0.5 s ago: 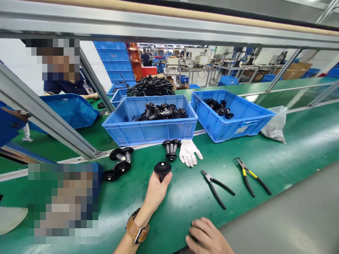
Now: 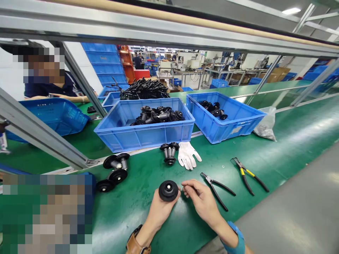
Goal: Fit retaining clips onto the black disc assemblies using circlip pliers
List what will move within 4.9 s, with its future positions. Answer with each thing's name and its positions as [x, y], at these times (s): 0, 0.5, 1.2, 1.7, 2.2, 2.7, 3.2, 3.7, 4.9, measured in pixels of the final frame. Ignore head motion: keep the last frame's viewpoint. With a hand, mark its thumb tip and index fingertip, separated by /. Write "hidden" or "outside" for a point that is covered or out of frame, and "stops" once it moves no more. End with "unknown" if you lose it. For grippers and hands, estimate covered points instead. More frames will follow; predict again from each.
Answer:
black-handled circlip pliers: [211, 183] [211, 183] [212, 185] [202, 200] [192, 201] [192, 200] [193, 200] [194, 199] [193, 205]
black disc assembly: [168, 192] [170, 194] [165, 187] [164, 188] [164, 189] [165, 190] [166, 188] [167, 189] [173, 197]
small metal retaining clip: [182, 188] [180, 189] hidden hidden [178, 193] [178, 193] [178, 194] [180, 192] [176, 198]
left hand: [182, 191]/[179, 191] [185, 195]/[182, 193] [178, 186]/[175, 193] [178, 185]/[176, 196] [178, 186]/[177, 196] [178, 187]/[177, 197] [179, 187]/[175, 196] [181, 188]/[177, 196] [176, 198]/[177, 200]
right hand: [186, 187]/[181, 187] [182, 189]/[179, 184] [212, 192]/[214, 180] [201, 202]/[198, 197] [194, 204]/[190, 194] [194, 204]/[191, 195] [200, 203]/[192, 189] [202, 202]/[195, 194] [205, 209]/[198, 207]

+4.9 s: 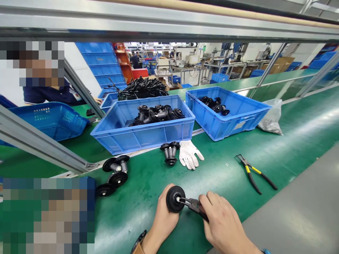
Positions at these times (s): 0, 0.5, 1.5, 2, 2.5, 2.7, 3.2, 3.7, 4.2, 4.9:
black-handled circlip pliers: [197, 207] [197, 207] [196, 202] [193, 204] [190, 206] [189, 205] [188, 204] [187, 202] [202, 190] [217, 182]
black disc assembly: [175, 200] [175, 199] [175, 200] [172, 199] [171, 197] [171, 197] [170, 195] [169, 194] [163, 191] [168, 193]
small metal retaining clip: [179, 200] [178, 198] [178, 200] [175, 198] [173, 197] [173, 196] [171, 194] [170, 193] hidden hidden
left hand: [178, 200]/[179, 203] [177, 200]/[179, 203] [179, 202]/[180, 206] [173, 200]/[179, 194] [173, 199]/[177, 195] [173, 199]/[176, 196] [174, 197]/[175, 187] [173, 196]/[172, 187] [174, 190]/[171, 185] [177, 194]/[173, 189]
right hand: [209, 212]/[202, 210] [211, 215]/[203, 211] [210, 203]/[202, 202] [206, 208]/[198, 206] [203, 211]/[197, 211] [201, 212]/[196, 212] [201, 210]/[195, 211] [200, 207]/[194, 208] [202, 194]/[202, 187] [250, 174]/[256, 166]

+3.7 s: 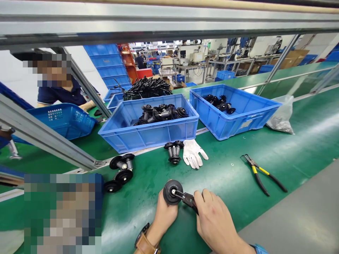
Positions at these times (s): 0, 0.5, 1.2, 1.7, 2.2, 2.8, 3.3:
black-handled circlip pliers: [191, 201] [205, 190] [222, 183] stops
yellow-and-black circlip pliers: [255, 167] [255, 167] [257, 168] [200, 201] stops
black disc assembly: [173, 193] [167, 189] [172, 192] stops
left hand: [176, 195]/[176, 186] [177, 189]/[174, 184] [180, 192]/[176, 188] [178, 194]/[180, 190] [178, 195]/[182, 193] [178, 195]/[181, 192] [177, 194]/[179, 190]
right hand: [204, 207]/[197, 208] [206, 194]/[205, 187] [257, 175]/[263, 167] [201, 205]/[199, 198] [201, 206]/[199, 199] [206, 207]/[201, 204] [207, 207]/[202, 203]

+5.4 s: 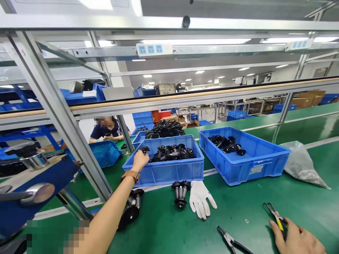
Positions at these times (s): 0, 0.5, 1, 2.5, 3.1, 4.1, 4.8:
black-handled circlip pliers: [233, 243] [233, 243] [233, 243] [233, 245] [251, 234] outside outside
black disc assembly: hidden hidden [135, 202] hidden [165, 223] outside [177, 244]
left hand: [148, 154]/[147, 152] [152, 162]/[149, 161] [146, 197]/[139, 196] unknown

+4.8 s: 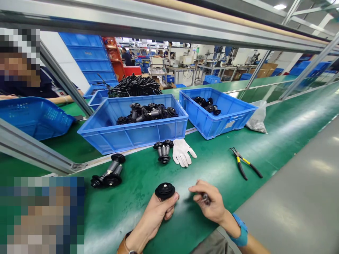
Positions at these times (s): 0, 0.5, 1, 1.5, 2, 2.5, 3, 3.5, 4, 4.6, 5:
black-handled circlip pliers: [206, 198] [195, 193] [192, 195] [192, 195] [191, 196] [191, 197] [192, 197] [193, 200] [189, 206] [189, 209] [189, 211]
black disc assembly: [165, 192] [161, 189] [162, 189] [163, 189] [163, 189] [163, 189] [163, 189] [165, 196] [165, 203] [166, 207] [166, 208]
small metal retaining clip: hidden hidden hidden hidden hidden hidden [175, 195] [175, 195] [167, 203] [168, 207] [168, 208]
left hand: [179, 192]/[175, 199] [177, 188]/[166, 198] [177, 186]/[166, 199] [176, 187]/[166, 200] [177, 187]/[166, 200] [177, 187]/[167, 201] [179, 187]/[166, 200] [170, 198]/[171, 191] [175, 205]/[175, 203] [178, 206]/[176, 206] [178, 202]/[173, 209]
right hand: [194, 194]/[189, 190] [196, 197]/[191, 186] [195, 198]/[189, 187] [196, 198]/[189, 186] [197, 199]/[189, 187] [198, 198]/[190, 187] [201, 196]/[191, 183] [199, 201]/[195, 196] [200, 206]/[194, 205] [203, 211]/[196, 208] [204, 211]/[198, 211]

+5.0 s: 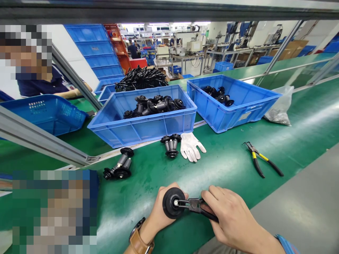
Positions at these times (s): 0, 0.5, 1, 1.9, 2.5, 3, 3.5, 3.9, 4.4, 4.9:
black-handled circlip pliers: [198, 206] [197, 206] [198, 206] [197, 206] [194, 203] [195, 204] [192, 206] [190, 204] [186, 203] [188, 200]
black disc assembly: [174, 203] [174, 203] [175, 202] [175, 202] [172, 199] [173, 193] [170, 194] [170, 192] [168, 190] [166, 189]
small metal retaining clip: [176, 202] [176, 203] [176, 202] [176, 201] [174, 198] [176, 193] [173, 194] [172, 192] [169, 190] hidden
left hand: [186, 197]/[182, 204] [185, 195]/[181, 203] [183, 197]/[181, 203] [182, 199]/[182, 202] [179, 189]/[179, 194] [176, 194]/[178, 196] [175, 195]/[175, 196] [175, 195]/[176, 192] [175, 190]/[173, 182] [175, 188]/[175, 185]
right hand: [214, 210]/[208, 209] [216, 211]/[210, 210] [216, 212]/[210, 211] [217, 215]/[209, 210] [210, 208]/[204, 208] [210, 210]/[205, 211] [205, 213]/[201, 214] [204, 211]/[199, 213] [197, 211]/[193, 207] [197, 205]/[192, 190]

